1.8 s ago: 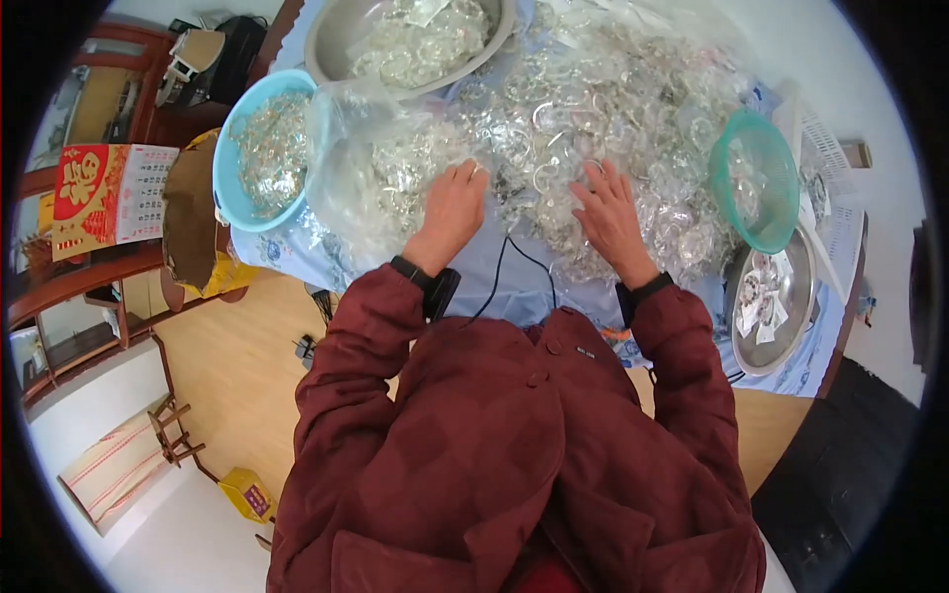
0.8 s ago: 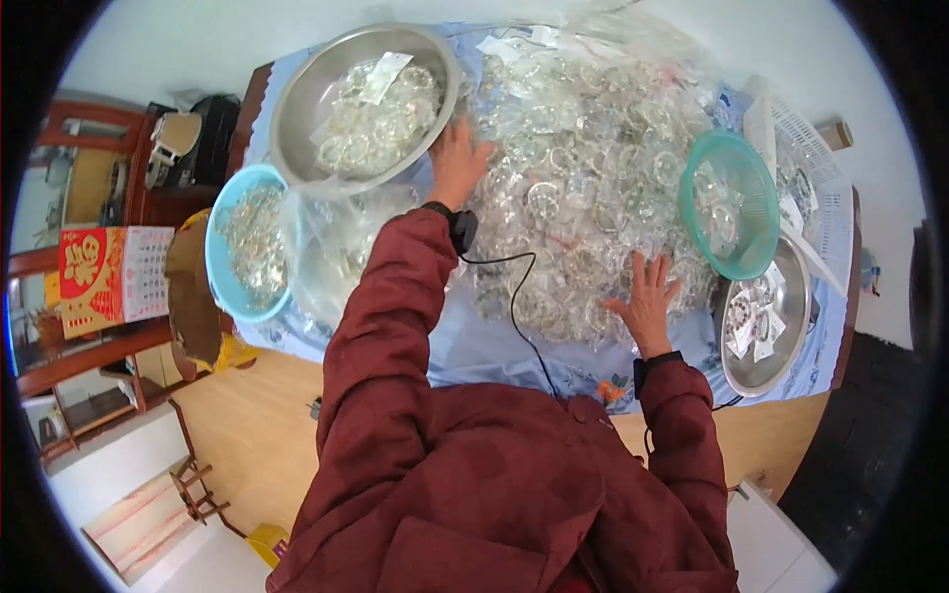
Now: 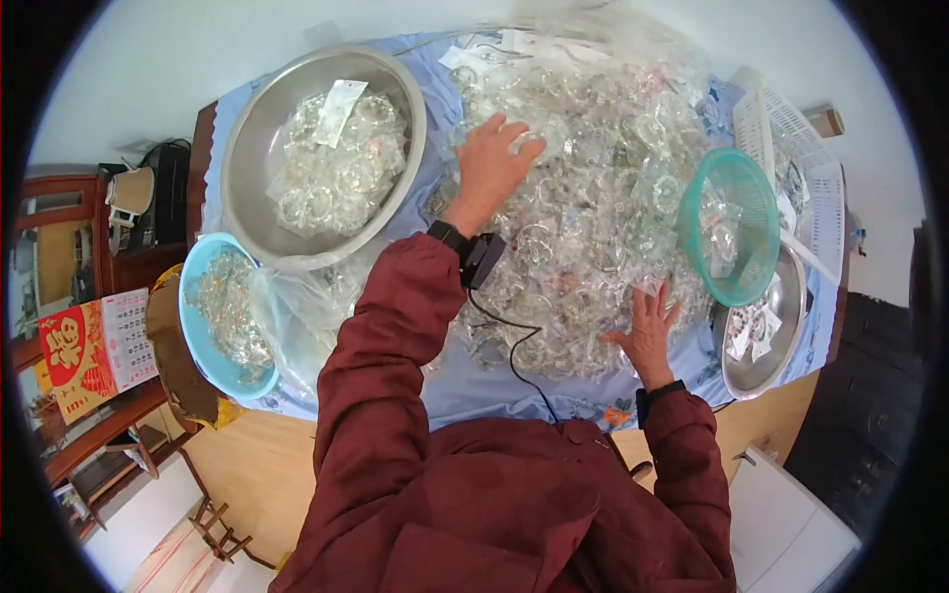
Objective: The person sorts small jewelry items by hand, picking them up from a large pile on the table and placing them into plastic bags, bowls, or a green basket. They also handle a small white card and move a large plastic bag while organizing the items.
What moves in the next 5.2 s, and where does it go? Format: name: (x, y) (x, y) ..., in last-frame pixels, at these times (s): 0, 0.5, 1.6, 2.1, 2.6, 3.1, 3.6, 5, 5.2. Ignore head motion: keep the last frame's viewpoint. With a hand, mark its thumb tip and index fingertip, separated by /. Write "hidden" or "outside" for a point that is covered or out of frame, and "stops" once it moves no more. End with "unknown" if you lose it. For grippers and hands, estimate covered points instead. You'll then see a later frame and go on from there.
large clear plastic bag with red print: (314, 319) (314, 319) (314, 319) (341, 321) stops
left hand: (527, 143)/(512, 122) (532, 140)/(517, 123) (445, 345)/(431, 315) (420, 330)/(404, 310) (466, 326)/(444, 288) (434, 311)/(405, 295) (541, 299)/(519, 259) (516, 275)/(504, 239) (477, 296)/(454, 266)
right hand: (608, 338)/(640, 285) (608, 336)/(640, 282) (495, 61)/(494, 57) (492, 61)/(500, 57) (461, 141)/(446, 124) (485, 349)/(456, 329) (567, 326)/(555, 304) (629, 346)/(645, 319) (641, 384)/(655, 362)

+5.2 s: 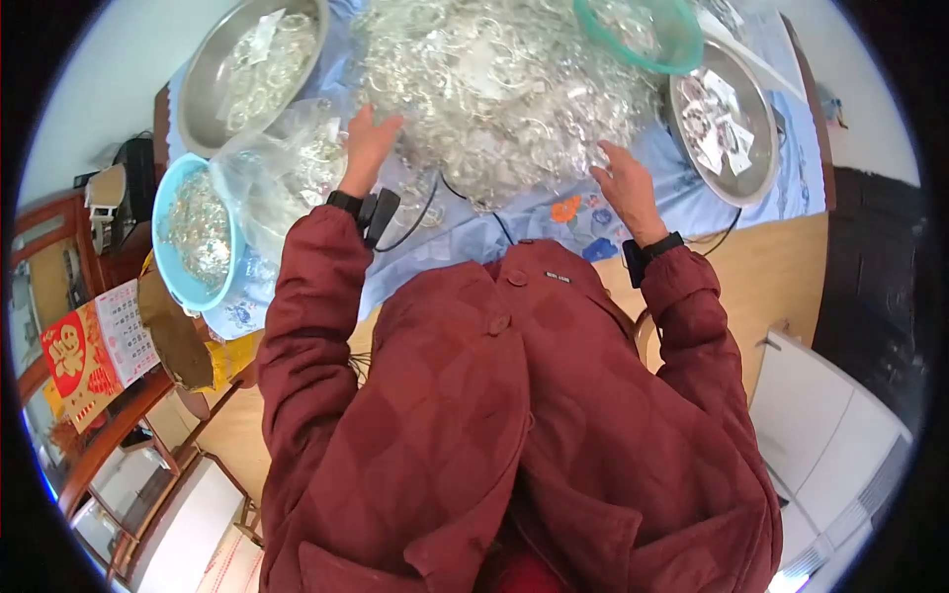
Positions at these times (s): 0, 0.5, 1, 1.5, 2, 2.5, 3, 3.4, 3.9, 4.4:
large clear plastic bag with red print: (285, 170) (285, 170) (285, 170) (302, 198) (293, 199) (288, 188) (284, 196) stops
white jewelry card in clear sleeve: (479, 68) (479, 68) (479, 68) (479, 68) (479, 68) (479, 68) (479, 68) (479, 68) (450, 101) (461, 103)
left hand: (396, 120)/(373, 106) (403, 151)/(384, 123) (410, 155)/(401, 136) (357, 259)/(366, 241) (344, 167)/(322, 158) (361, 111)/(334, 103) (407, 140)/(381, 116) (431, 118)/(416, 95) (431, 118)/(411, 93) (438, 147)/(407, 127)
right hand: (595, 171)/(601, 144) (574, 234)/(577, 222) (490, 214)/(483, 193) (463, 195)/(448, 185) (454, 183)/(431, 177) (463, 131)/(440, 128) (495, 99)/(479, 87) (483, 188)/(459, 165) (452, 228)/(448, 218) (483, 170)/(460, 155)

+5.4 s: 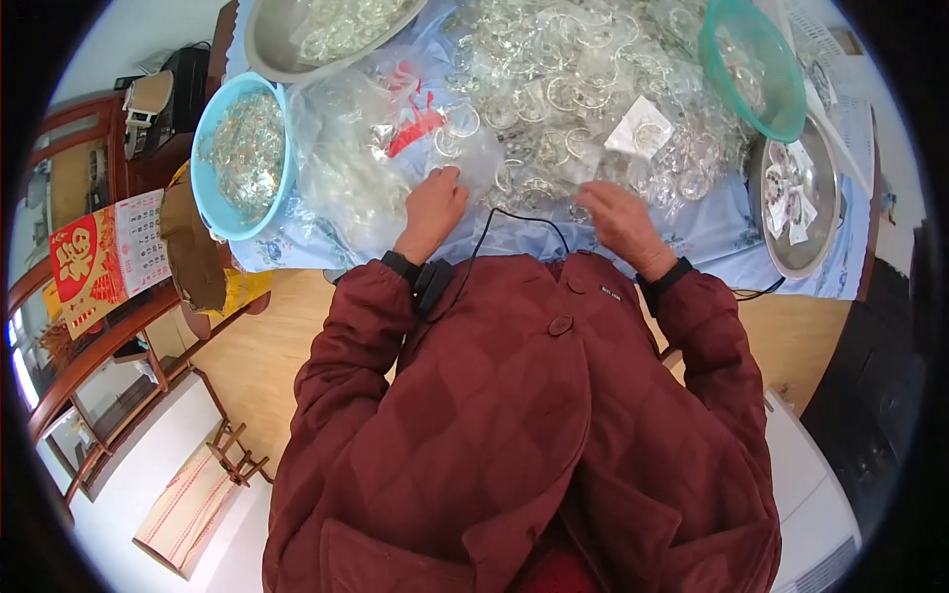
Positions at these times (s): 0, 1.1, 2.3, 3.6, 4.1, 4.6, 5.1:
left hand: (460, 188)/(454, 171) (426, 166)/(429, 143) (435, 214)/(442, 210) (447, 191)/(457, 173) (420, 189)/(430, 179) (436, 171)/(439, 141) (420, 143)/(426, 117)
right hand: (602, 208)/(581, 195) (560, 160)/(545, 136) (493, 211)/(466, 203) (512, 185)/(499, 137) (500, 214)/(477, 207) (510, 210)/(493, 201) (509, 190)/(496, 178)

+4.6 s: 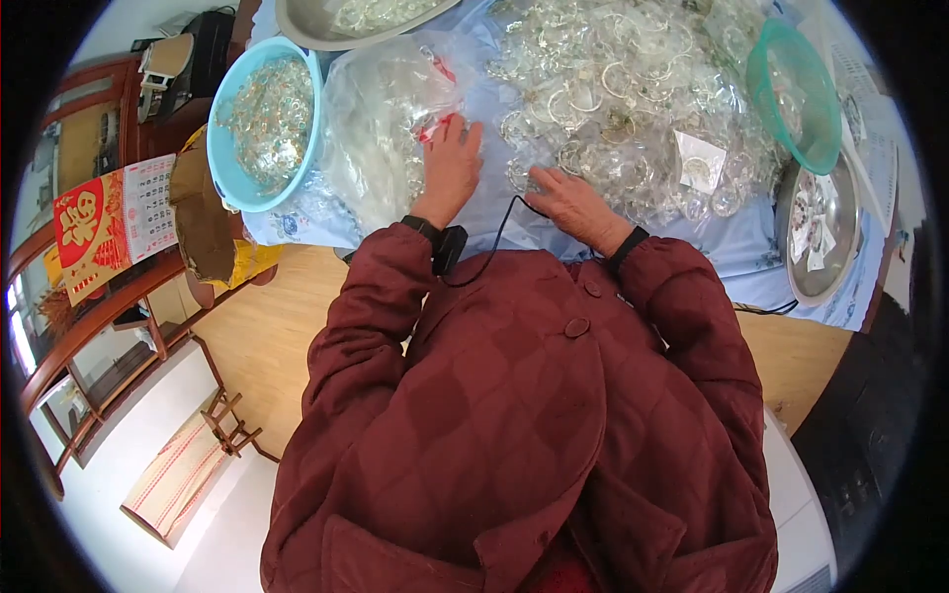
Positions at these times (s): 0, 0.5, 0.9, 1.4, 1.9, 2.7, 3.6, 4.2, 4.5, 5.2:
large clear plastic bag with red print: (393, 130) (394, 128) (402, 128) (402, 128) (402, 128) (402, 128) (408, 118) (407, 129) (407, 129) (388, 129)
silver bangle in small clear pouch: hidden hidden (548, 168) (670, 127) (699, 136) (598, 164) (411, 82) hidden hidden hidden
left hand: (473, 158)/(480, 127) (464, 127)/(473, 102) (521, 162)/(525, 149) (543, 198)/(550, 170) (558, 152)/(561, 151) (581, 160)/(581, 170) (397, 71)/(396, 69) (395, 23)/(378, 11) (319, 7)/outside (389, 137)/(355, 124)
right hand: (547, 206)/(530, 195) (547, 186)/(535, 172) (573, 164)/(567, 154) (690, 114)/(684, 107) (716, 130)/(711, 122) (607, 156)/(604, 152) (654, 200)/(647, 197) unknown

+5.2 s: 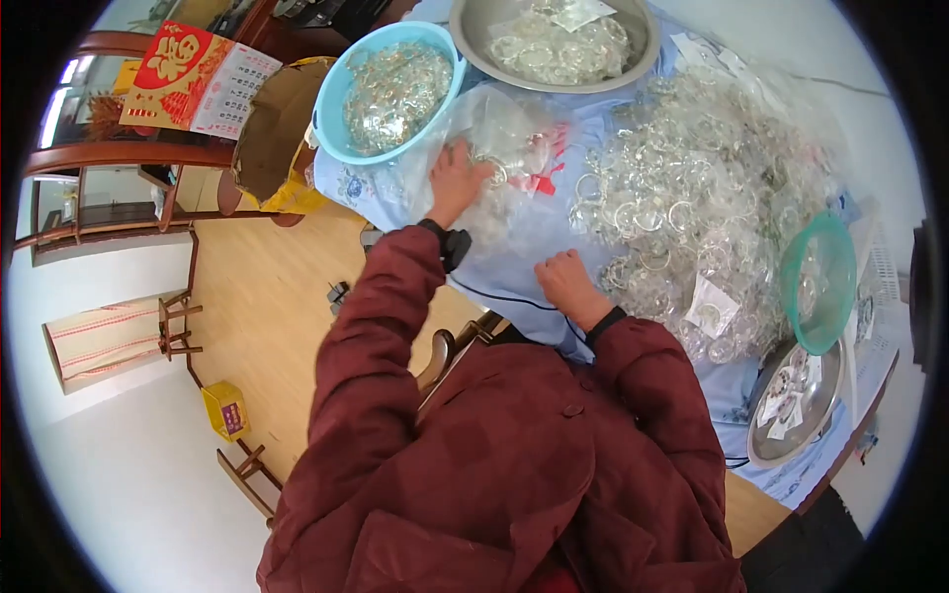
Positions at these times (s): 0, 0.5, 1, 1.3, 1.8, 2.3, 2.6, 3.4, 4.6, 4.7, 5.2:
large clear plastic bag with red print: (486, 160) (502, 163) (500, 171) (495, 164) (495, 164) (495, 164) (495, 164) (495, 164) (499, 174) stops
white jewelry card in clear sleeve: (712, 307) (712, 307) (712, 307) (712, 307) (712, 307) (718, 318) (710, 308) (655, 259) (499, 177) stops
silver bangle in small clear pouch: hidden hidden hidden hidden hidden hidden (716, 332) (719, 311) (695, 311) (694, 309) (685, 308)
left hand: (486, 167)/(465, 140) (515, 189)/(509, 155) (481, 120)/(482, 113) (581, 208)/(583, 197) (647, 288)/(648, 283) (668, 318)/(666, 313) (699, 314)/(693, 301) (639, 269)/(648, 259) (551, 249)/(557, 231) (539, 259)/(546, 248) (545, 277)/(544, 272)
right hand: (549, 277)/(538, 266) (548, 263)/(548, 260) (569, 281)/(563, 274) (683, 288)/(681, 268) (719, 332)/(749, 314) (727, 329)/(751, 317) (728, 329)/(733, 324) (729, 312)/(731, 302) (709, 307)/(711, 298) (706, 306)/(708, 297) (698, 306)/(700, 299)

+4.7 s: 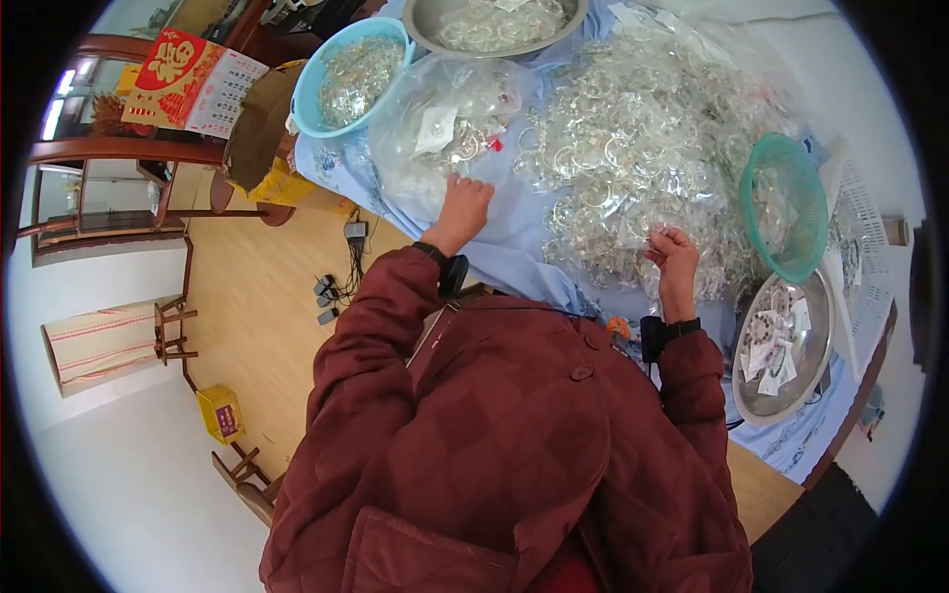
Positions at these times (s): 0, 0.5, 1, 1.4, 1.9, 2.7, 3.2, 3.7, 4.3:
silver bangle in small clear pouch: (644, 239) (634, 238) (644, 252) (638, 249) (633, 212) (643, 213) (655, 222) (646, 231) (606, 201)
left hand: (481, 201)/(487, 190) (489, 217)/(488, 214) (516, 97)/(507, 90) (518, 68)/(504, 76) (563, 133)/(568, 129) (629, 212)/(632, 211) (641, 207)/(645, 208) (640, 215)/(641, 222) (590, 190)/(598, 191)
right hand: (656, 234)/(657, 226) (647, 234)/(648, 227) (659, 250)/(660, 243) (652, 251)/(654, 246) (648, 217)/(650, 213) (672, 224)/(663, 226) (685, 229)/(675, 227) (663, 238)/(659, 239) (653, 198)/(644, 194)

